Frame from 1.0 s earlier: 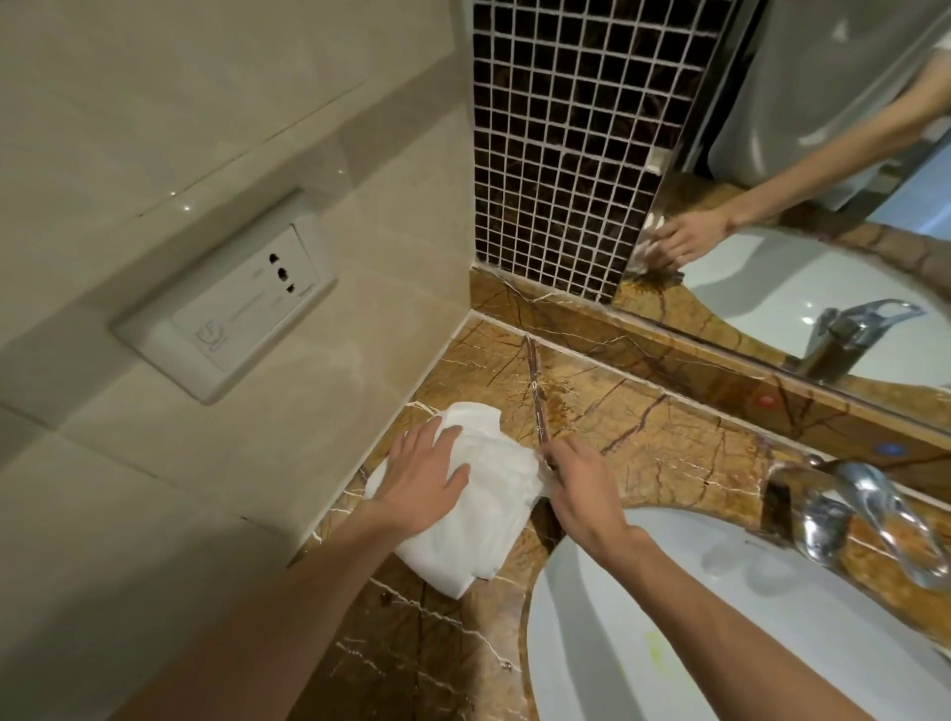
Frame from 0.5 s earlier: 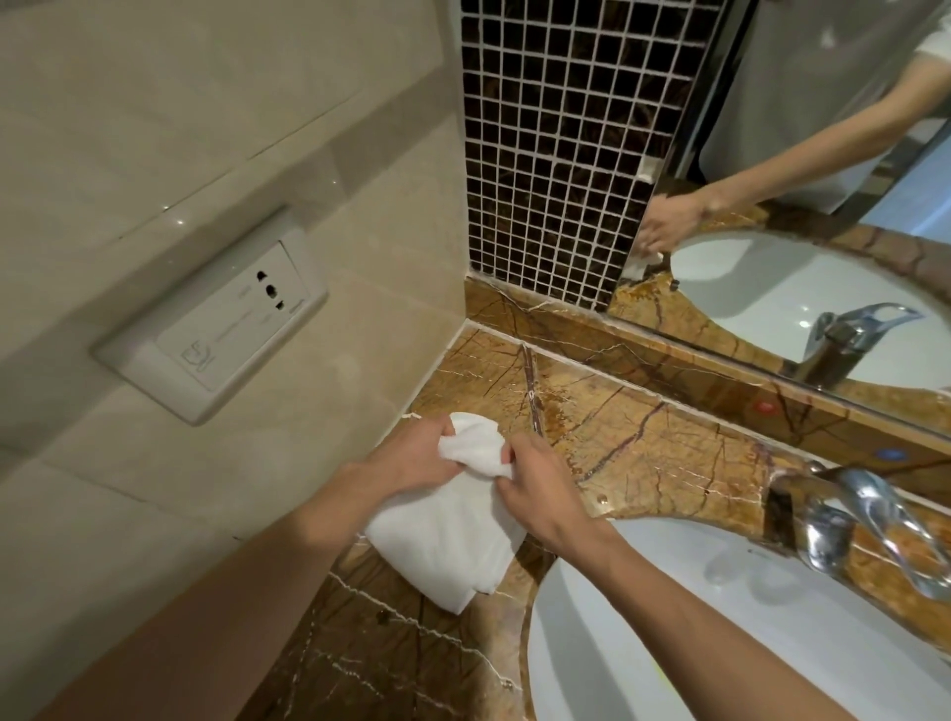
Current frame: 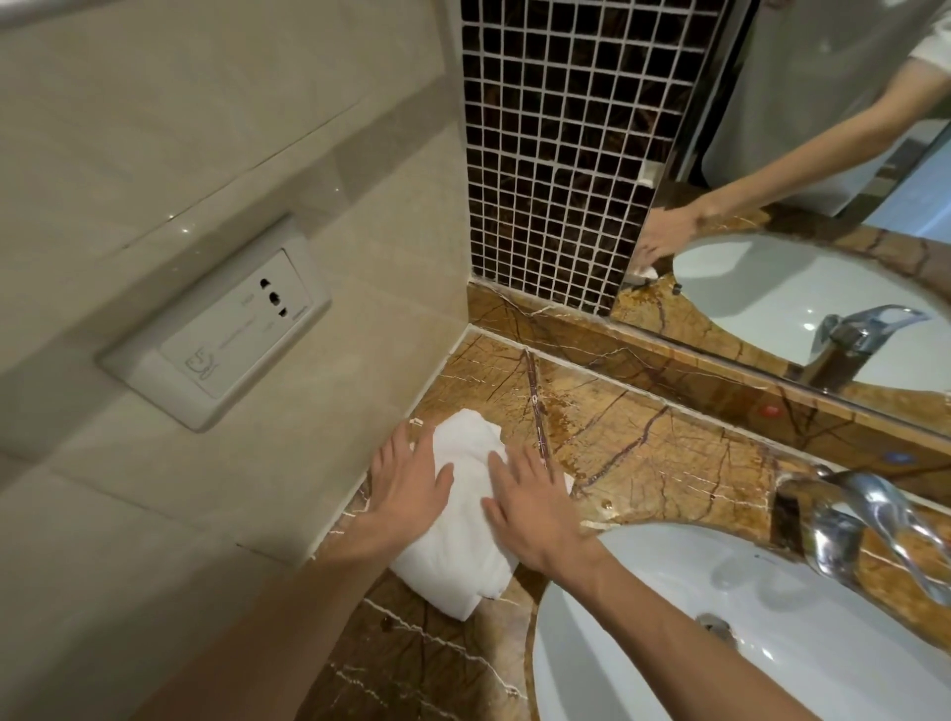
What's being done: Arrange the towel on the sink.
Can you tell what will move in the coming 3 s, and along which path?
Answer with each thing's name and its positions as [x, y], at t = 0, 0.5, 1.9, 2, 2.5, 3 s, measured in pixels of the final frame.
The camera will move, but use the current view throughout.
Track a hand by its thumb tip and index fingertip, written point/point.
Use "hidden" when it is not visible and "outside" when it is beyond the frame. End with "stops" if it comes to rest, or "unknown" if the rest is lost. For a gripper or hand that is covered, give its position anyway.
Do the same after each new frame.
white folded towel: [461, 516] [452, 516] [468, 503] [469, 503] [426, 497] [414, 496]
left hand: [445, 457]/[427, 417] [433, 453]/[418, 450] [477, 494]/[476, 451] [476, 492]/[476, 451] [457, 542]/[442, 491] [439, 530]/[429, 479]
right hand: [486, 494]/[495, 451] [495, 499]/[485, 460] [486, 500]/[492, 454] [484, 500]/[492, 454] [463, 509]/[455, 460] [458, 507]/[444, 460]

